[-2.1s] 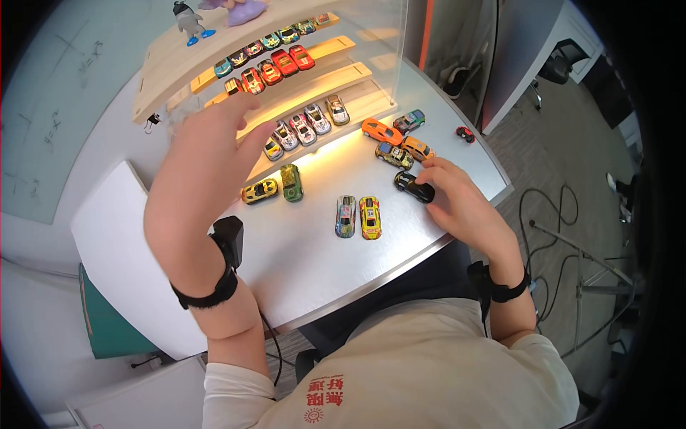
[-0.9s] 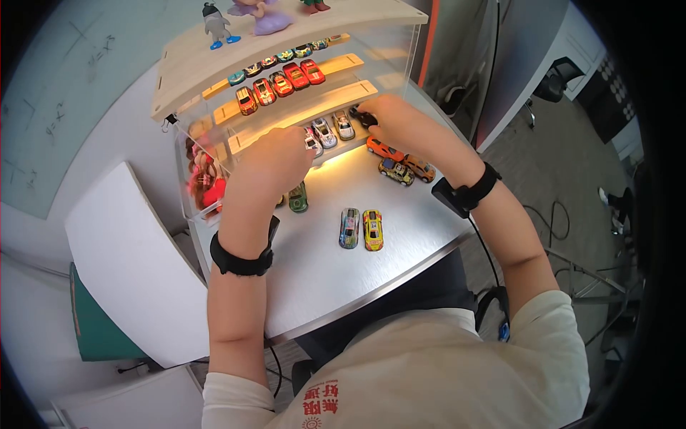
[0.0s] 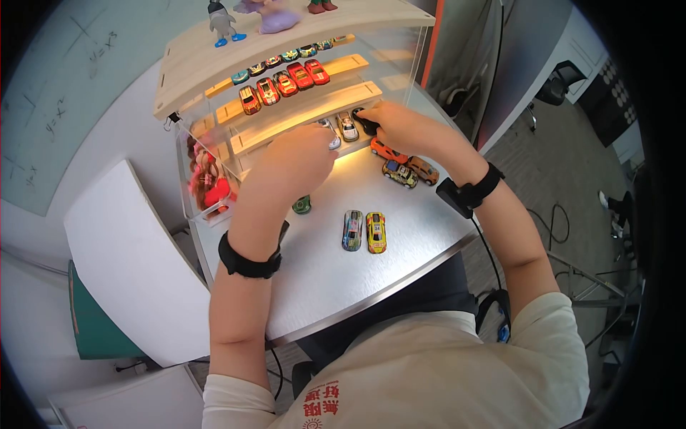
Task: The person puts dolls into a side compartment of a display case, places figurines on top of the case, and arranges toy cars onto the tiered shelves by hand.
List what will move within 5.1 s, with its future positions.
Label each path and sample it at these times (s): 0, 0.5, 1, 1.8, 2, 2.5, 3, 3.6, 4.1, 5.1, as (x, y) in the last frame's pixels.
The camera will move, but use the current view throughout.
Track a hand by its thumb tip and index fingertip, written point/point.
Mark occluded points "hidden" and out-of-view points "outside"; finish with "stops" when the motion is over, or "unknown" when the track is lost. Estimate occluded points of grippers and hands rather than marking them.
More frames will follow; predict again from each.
left hand: (331, 157)/(325, 145) (348, 161)/(351, 134) (353, 170)/(353, 131) (319, 154)/(305, 144) (305, 153)/(295, 145) (304, 155)/(294, 152) (304, 156)/(294, 149) (304, 155)/(293, 149) (304, 153)/(293, 148) (304, 151)/(295, 142)
right hand: (383, 129)/(362, 117) (381, 127)/(364, 115) (379, 130)/(362, 117) (369, 137)/(346, 125) (372, 140)/(350, 130) (369, 137)/(344, 127) (369, 138)/(343, 125) (377, 140)/(345, 129) (391, 129)/(369, 116) (388, 222)/(373, 192)

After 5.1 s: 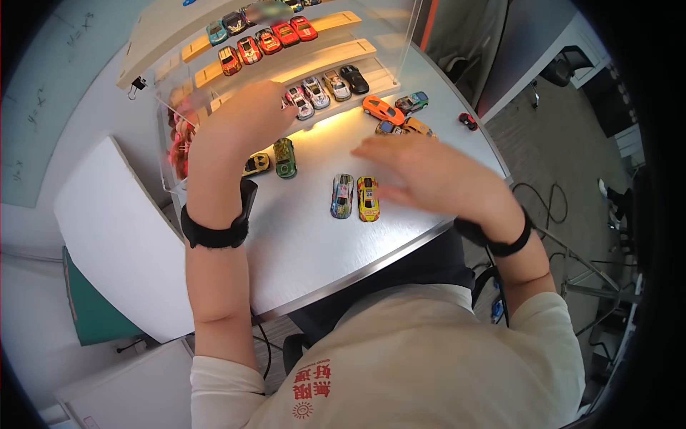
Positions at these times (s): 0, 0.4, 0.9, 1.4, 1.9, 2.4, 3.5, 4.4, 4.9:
silver and blue toy car: (341, 196) (341, 195) (387, 121) (406, 152) (428, 180) (417, 178) stops
left hand: (288, 110)/(278, 102) (285, 104)/(271, 95) (374, 141)/(363, 113) (390, 163)/(389, 146) (282, 94)/(270, 52) (203, 32)/(179, 20) (219, 24)/(190, 14) (231, 44)/(214, 33) (295, 131)/(291, 92)
right hand: (381, 189)/(364, 154) (358, 220)/(339, 176) (392, 156)/(385, 89) (422, 174)/(428, 142) (437, 199)/(448, 181) (432, 204)/(432, 164) (422, 207)/(425, 161) (424, 202)/(423, 169) (424, 198)/(426, 170)

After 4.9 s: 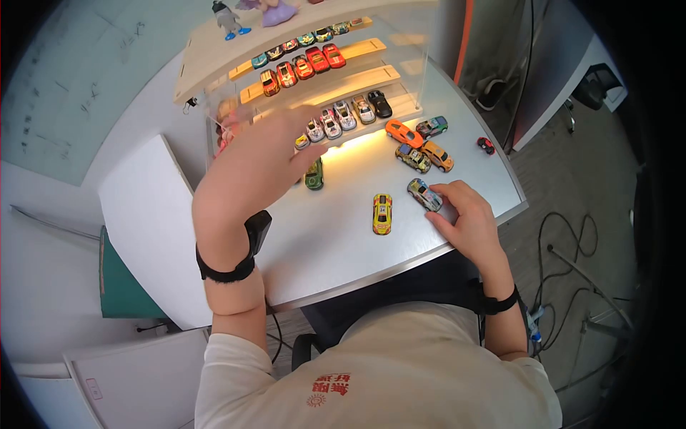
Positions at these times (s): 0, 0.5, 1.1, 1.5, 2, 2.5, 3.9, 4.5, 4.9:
yellow and black toy car: (286, 179) (287, 182) (300, 212) (300, 182) (281, 110) stops
yellow toy race car with red markings: (382, 213) (382, 213) (382, 213) (382, 213) (382, 213) (382, 213) (382, 213) (362, 170) (315, 110)
left hand: (315, 150)/(313, 117) (284, 201)/(282, 182) (304, 235)/(291, 213) (304, 204)/(292, 181) (288, 124)/(276, 111) (290, 125)/(274, 108) (391, 214)/(391, 177) (364, 191)/(359, 147) (318, 125)/(307, 98)

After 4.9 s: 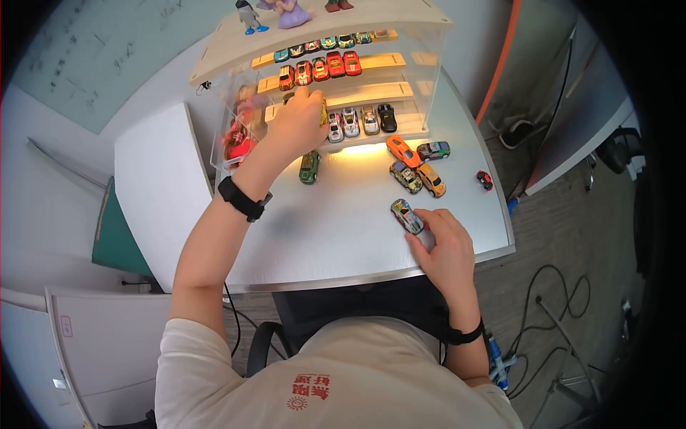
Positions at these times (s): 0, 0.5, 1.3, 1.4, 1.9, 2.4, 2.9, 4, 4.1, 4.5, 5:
yellow toy race car with red markings: (323, 112) (311, 99) stops
amber toy car: (431, 179) (431, 179) (431, 179) (431, 179) (443, 190) (446, 192) (391, 125) (332, 95) (331, 96) (327, 93) hidden
left hand: (323, 127)/(318, 100) (316, 119)/(308, 103) (340, 125)/(334, 106) (372, 147)/(369, 127) (444, 199)/(426, 179) (448, 204)/(433, 182) (397, 140)/(394, 112) (333, 118)/(333, 99) (330, 116)/(332, 95) (317, 115)/(323, 99) (328, 110)/(324, 102)

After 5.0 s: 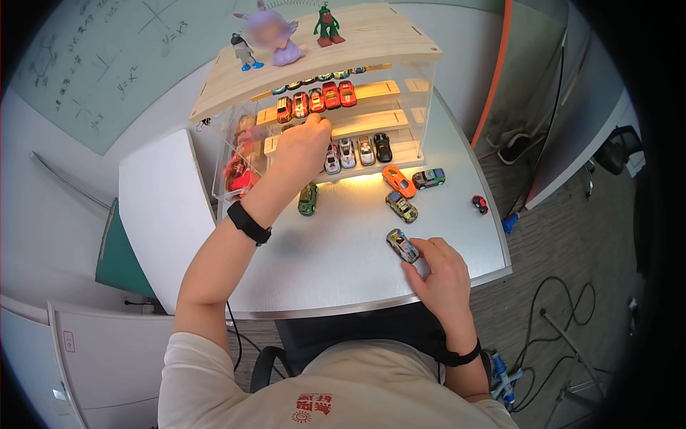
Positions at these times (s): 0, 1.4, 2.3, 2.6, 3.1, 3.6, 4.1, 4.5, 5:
olive-yellow patterned toy car: (402, 207) (402, 207) (420, 213) (408, 209) (365, 141) hidden hidden hidden (343, 126)
left hand: (325, 141)/(321, 134) (401, 223)/(390, 200) (420, 227)/(403, 201) (407, 219)/(395, 189) (359, 151)/(355, 128) (341, 140)/(345, 131) (343, 137)/(344, 129) (342, 141)/(344, 128) (337, 143)/(340, 123)

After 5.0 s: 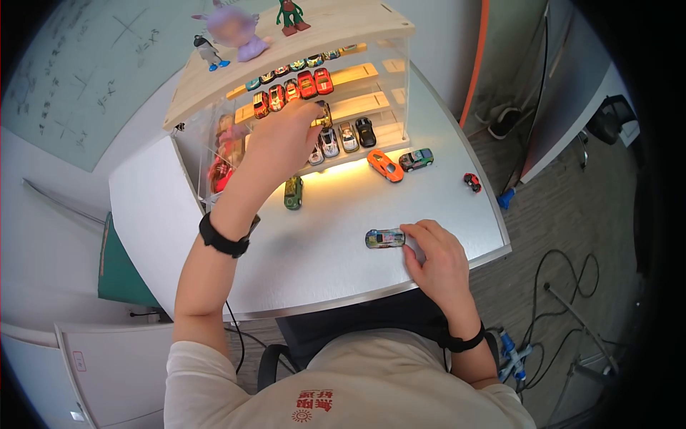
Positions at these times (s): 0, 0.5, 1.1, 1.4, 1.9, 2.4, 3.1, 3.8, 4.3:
green toy car: (294, 192) (294, 192) (297, 204) (301, 211) (325, 220) (323, 222) hidden hidden hidden
left hand: (315, 133)/(317, 112) (293, 210)/(297, 179) (296, 221)/(296, 183) (301, 232)/(300, 192) (319, 243)/(329, 203) (317, 244)/(325, 204) (386, 196)/(390, 168) (397, 197)/(397, 174) (390, 191)/(387, 181)

